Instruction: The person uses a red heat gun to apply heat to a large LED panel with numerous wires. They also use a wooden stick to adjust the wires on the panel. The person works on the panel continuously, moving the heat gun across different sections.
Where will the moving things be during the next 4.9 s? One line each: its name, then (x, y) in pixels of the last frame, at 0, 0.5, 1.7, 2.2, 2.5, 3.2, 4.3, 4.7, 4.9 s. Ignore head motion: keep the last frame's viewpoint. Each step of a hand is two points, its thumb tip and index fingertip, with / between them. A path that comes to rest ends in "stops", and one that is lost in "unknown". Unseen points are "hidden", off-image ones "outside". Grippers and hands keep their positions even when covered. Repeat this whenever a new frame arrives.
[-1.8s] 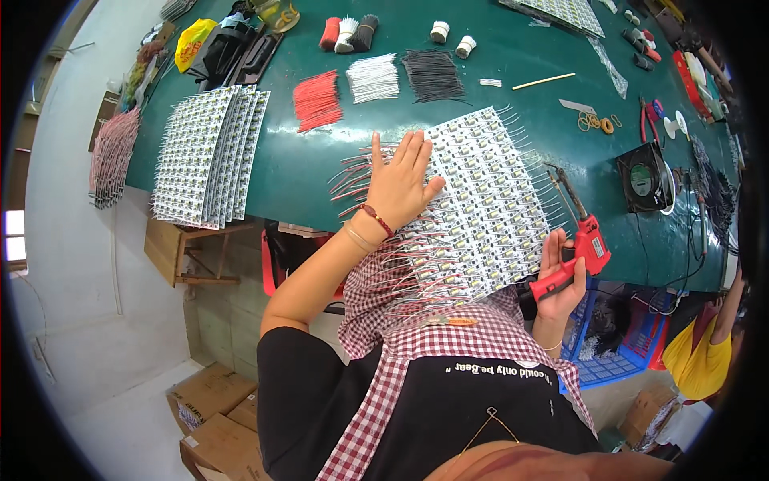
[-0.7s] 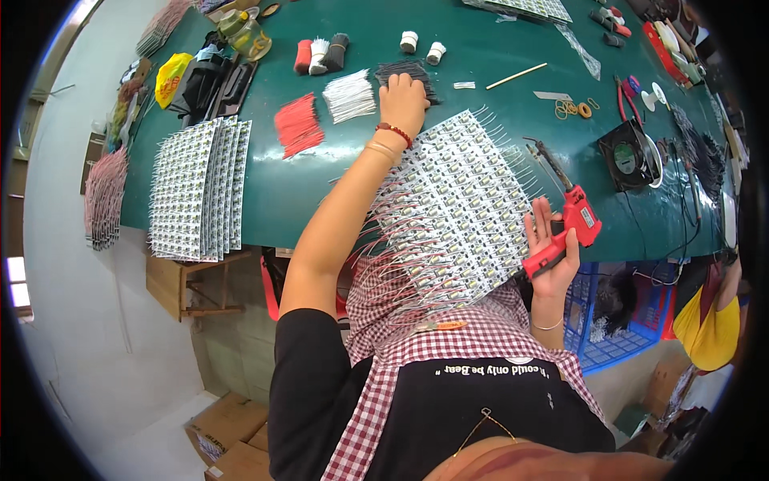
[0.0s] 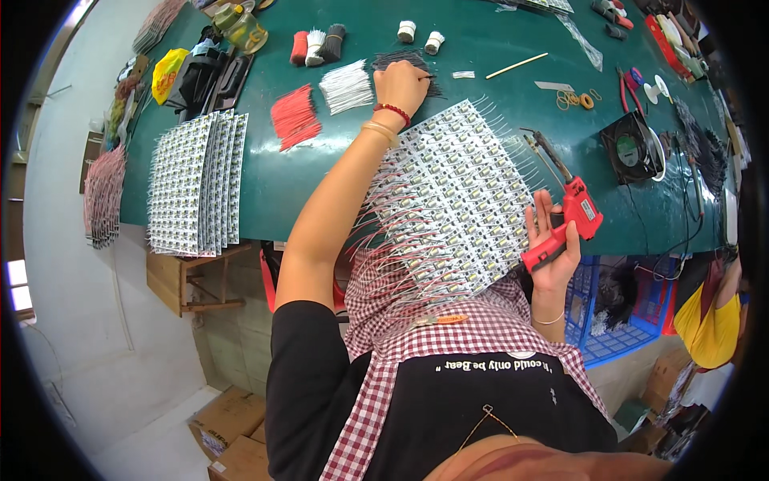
red soldering heat gun: (579, 209) hidden (576, 211) (602, 207) (605, 144) (528, 137) (533, 151) (534, 149) (523, 157)
small bunch of black wires: (425, 77) (395, 55) (416, 93) (420, 92) (466, 119) (505, 180) (492, 183) (423, 137) (423, 139)
left hand: (426, 81)/(424, 77) (405, 60)/(411, 56) (424, 104)/(428, 87) (420, 93)/(429, 94) (460, 123)/(471, 125) (500, 185)/(507, 186) (480, 185)/(480, 179) (407, 142)/(416, 134) (405, 147)/(419, 136)

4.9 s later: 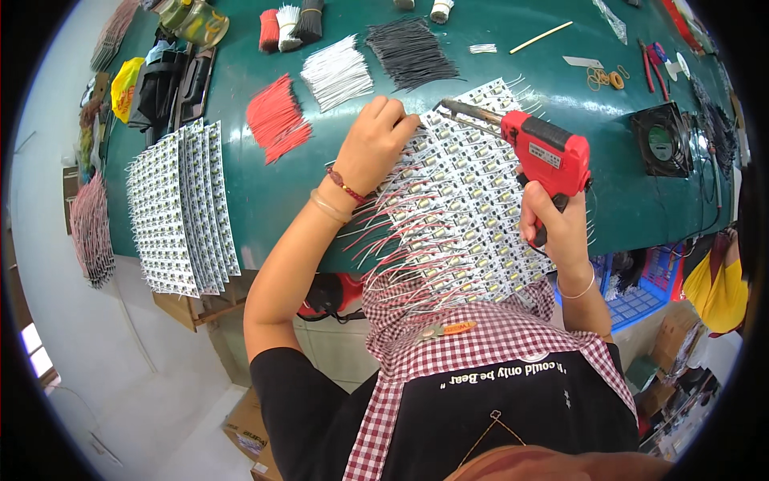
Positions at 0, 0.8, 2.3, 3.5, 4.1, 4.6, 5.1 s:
red soldering heat gun: (547, 153) (534, 165) (557, 184) (547, 194) (560, 197) (727, 268) (698, 242)
left hand: (400, 136)/(416, 123) (402, 135)/(421, 123) (416, 148)/(427, 135) (420, 152)/(433, 139) (421, 154)/(432, 141) (422, 152)/(437, 141) (417, 158)/(431, 145)
right hand: (528, 183)/(523, 187) (510, 196)/(513, 190) (536, 212)/(529, 200) (523, 226)/(524, 219) (541, 226)/(535, 208) (718, 256)/(713, 235) (676, 243)/(673, 216)

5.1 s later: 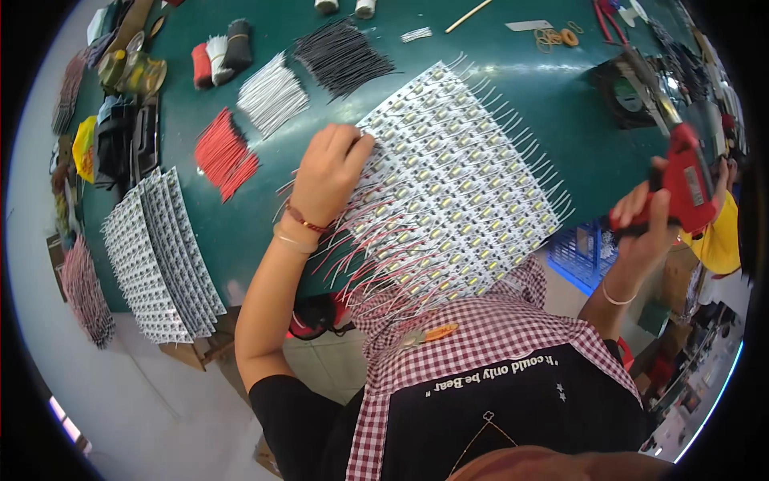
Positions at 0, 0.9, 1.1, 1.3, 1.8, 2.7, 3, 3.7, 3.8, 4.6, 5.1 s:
red soldering heat gun: (686, 180) (506, 169) (514, 168) (504, 174) (534, 168) (517, 193) (523, 192) (529, 190) (534, 190) (527, 215) (530, 217)
left hand: (358, 157)/(368, 140) (369, 151)/(374, 137) (368, 150)/(377, 134) (368, 150)/(377, 134) (369, 149)/(377, 135) (379, 167)/(389, 150) (378, 167)/(389, 150) (379, 166)/(386, 150) (379, 166)/(385, 148) (389, 181)/(399, 165) (387, 182)/(397, 165)
right hand: (660, 186)/(651, 157) (485, 209)/(488, 194) (488, 209)/(492, 189) (482, 212)/(487, 194) (508, 205)/(508, 207) (494, 230)/(496, 205) (497, 232)/(499, 203) (510, 224)/(503, 200) (514, 224)/(504, 200) (508, 244)/(504, 232) (506, 253)/(505, 241)

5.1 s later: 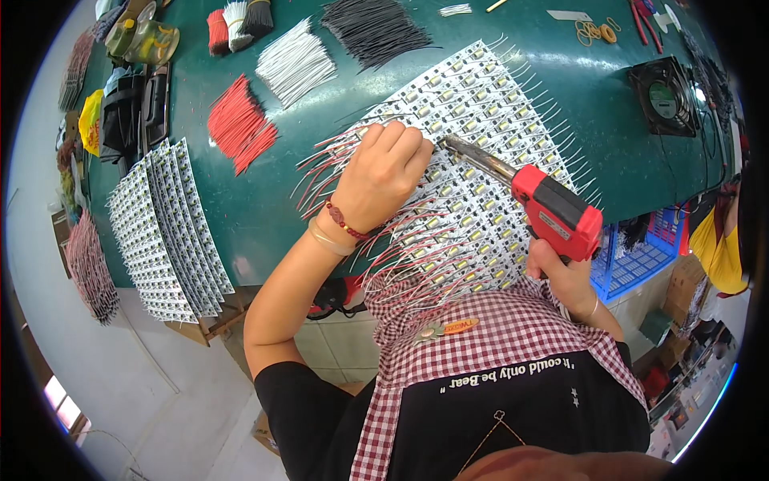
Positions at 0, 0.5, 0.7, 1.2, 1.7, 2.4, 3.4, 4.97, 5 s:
red soldering heat gun: (558, 213) (576, 219) (578, 228) (560, 236) (561, 238) (551, 237) (564, 252) (558, 269) (558, 269)
left hand: (413, 163)/(426, 146) (414, 163)/(426, 148) (413, 159)/(424, 145) (426, 177)/(442, 161) (424, 175)/(439, 159) (420, 179)/(437, 162) (433, 192)/(449, 174) (442, 206)/(456, 188) (442, 206)/(455, 188)
right hand: (530, 247)/(529, 234) (548, 249)/(540, 217) (553, 257)/(544, 219) (538, 265)/(529, 241) (533, 264)/(527, 263) (522, 267)/(521, 261) (538, 277)/(532, 263) (530, 292)/(527, 291) (530, 292)/(527, 290)

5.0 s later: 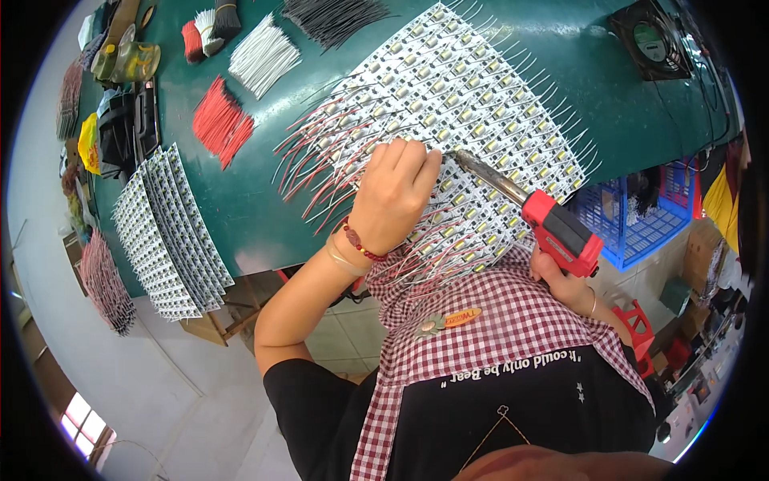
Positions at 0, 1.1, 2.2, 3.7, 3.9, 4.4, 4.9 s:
red soldering heat gun: (561, 233) (560, 231) (572, 200) (491, 202) (510, 184) (548, 197) (578, 207)
small bunch of black wires: hidden hidden (363, 176) (449, 237) (476, 226) (505, 239) (432, 153)
left hand: (424, 174)/(434, 154) (423, 169)/(437, 152) (378, 158)/(384, 154) (469, 226)/(472, 224) (470, 228)/(472, 225) (485, 241)/(491, 234) (413, 173)/(426, 163)
right hand: (533, 261)/(530, 259) (532, 261)/(528, 254) (544, 231)/(541, 224) (492, 237)/(499, 190) (491, 233)/(493, 194) (518, 241)/(517, 222) (561, 234)/(549, 236)

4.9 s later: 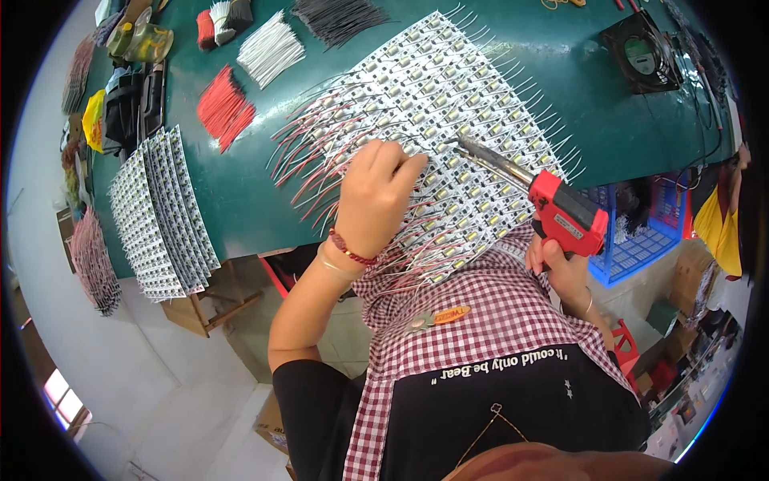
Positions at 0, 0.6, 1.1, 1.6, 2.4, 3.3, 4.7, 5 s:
red soldering heat gun: (566, 214) (556, 242) (553, 248) (549, 252) (565, 249) (556, 246) (556, 258) (555, 259)
left hand: (406, 171)/(418, 161) (414, 183)/(434, 165) (415, 183)/(435, 166) (422, 187)/(432, 166) (377, 193)/(396, 176) (415, 179)/(433, 165) (424, 194)/(444, 180) (429, 197)/(448, 183)
right hand: (548, 239)/(537, 242) (527, 267)/(523, 267) (521, 273)/(518, 266) (518, 272)/(517, 269) (530, 270)/(526, 270) (524, 264)/(522, 267) (522, 279)/(521, 274) (521, 281)/(522, 276)

